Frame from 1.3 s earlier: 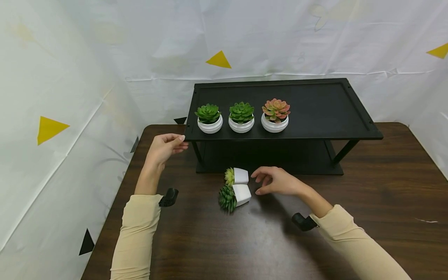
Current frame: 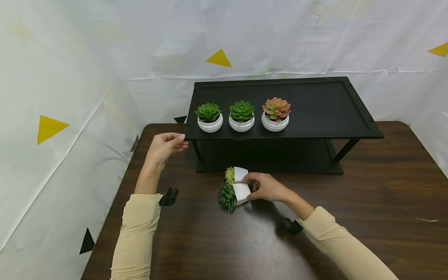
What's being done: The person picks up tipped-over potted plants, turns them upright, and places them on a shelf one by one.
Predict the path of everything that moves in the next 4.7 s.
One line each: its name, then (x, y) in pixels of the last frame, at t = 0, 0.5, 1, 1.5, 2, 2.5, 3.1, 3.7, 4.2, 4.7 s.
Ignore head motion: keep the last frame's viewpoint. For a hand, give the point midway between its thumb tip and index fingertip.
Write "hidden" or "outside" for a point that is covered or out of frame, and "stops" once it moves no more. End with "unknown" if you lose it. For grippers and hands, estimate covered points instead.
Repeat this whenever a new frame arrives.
dark green succulent in square white pot: (234, 196) (234, 197) (233, 198) (233, 198) (233, 198) (235, 196) (241, 194) (249, 195) (257, 196) (258, 196)
right hand: (246, 188) (243, 190) (239, 192) (235, 193) (234, 194) (238, 192) (247, 191) (257, 191) (262, 193) (263, 194)

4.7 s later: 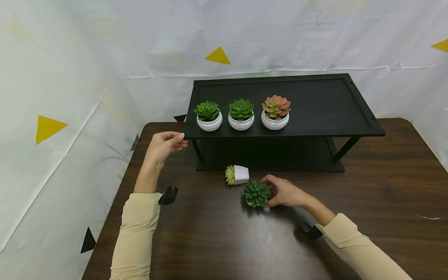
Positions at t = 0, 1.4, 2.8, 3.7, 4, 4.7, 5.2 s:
dark green succulent in square white pot: (258, 194) (262, 192) (289, 172) (306, 153) (310, 146) (316, 131) (316, 125)
right hand: (263, 193) (267, 190) (293, 171) (310, 154) (314, 148) (320, 133) (320, 128)

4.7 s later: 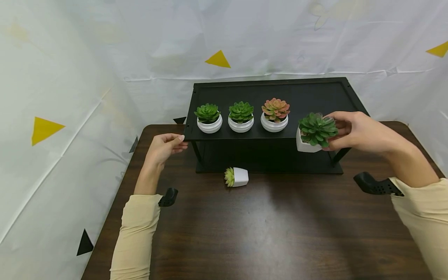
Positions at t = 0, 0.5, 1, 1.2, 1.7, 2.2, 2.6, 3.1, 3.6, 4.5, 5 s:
dark green succulent in square white pot: (315, 133) (315, 127) (314, 122) (314, 120) (314, 116) (313, 113) stops
right hand: (319, 135) (319, 130) (318, 125) (318, 123) (316, 119) (315, 115) (315, 114) (316, 113) (317, 112) (325, 116) (325, 125)

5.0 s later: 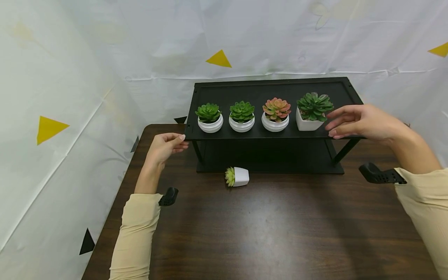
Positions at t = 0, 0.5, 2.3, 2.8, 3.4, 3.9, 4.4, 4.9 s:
right hand: (326, 124) (327, 131) (303, 160) (291, 167) (274, 175) (263, 180) (256, 182) (249, 178)

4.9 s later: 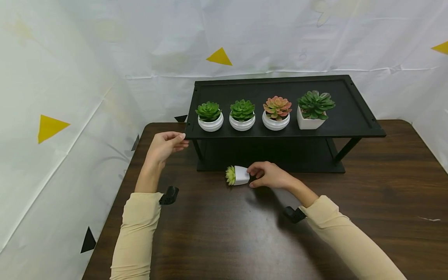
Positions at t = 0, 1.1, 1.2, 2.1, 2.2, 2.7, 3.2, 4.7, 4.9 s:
yellow-green succulent in square white pot: (237, 175) (238, 175) (238, 175) (237, 175) (237, 175) (238, 178) (239, 182) (245, 186) (247, 186)
right hand: (249, 177) (243, 173) (242, 173) (235, 172) (235, 172) (236, 174) (238, 178) (250, 183) (252, 183)

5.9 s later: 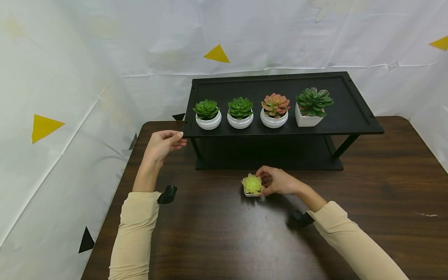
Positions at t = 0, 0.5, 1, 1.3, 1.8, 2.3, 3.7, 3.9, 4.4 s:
yellow-green succulent in square white pot: (252, 185) (252, 185) (252, 186) (253, 186) (256, 186) (263, 183) (293, 167) (300, 163) (319, 151)
right hand: (258, 184) (257, 185) (256, 185) (256, 184) (259, 184) (266, 182) (296, 167) (303, 163) (322, 151)

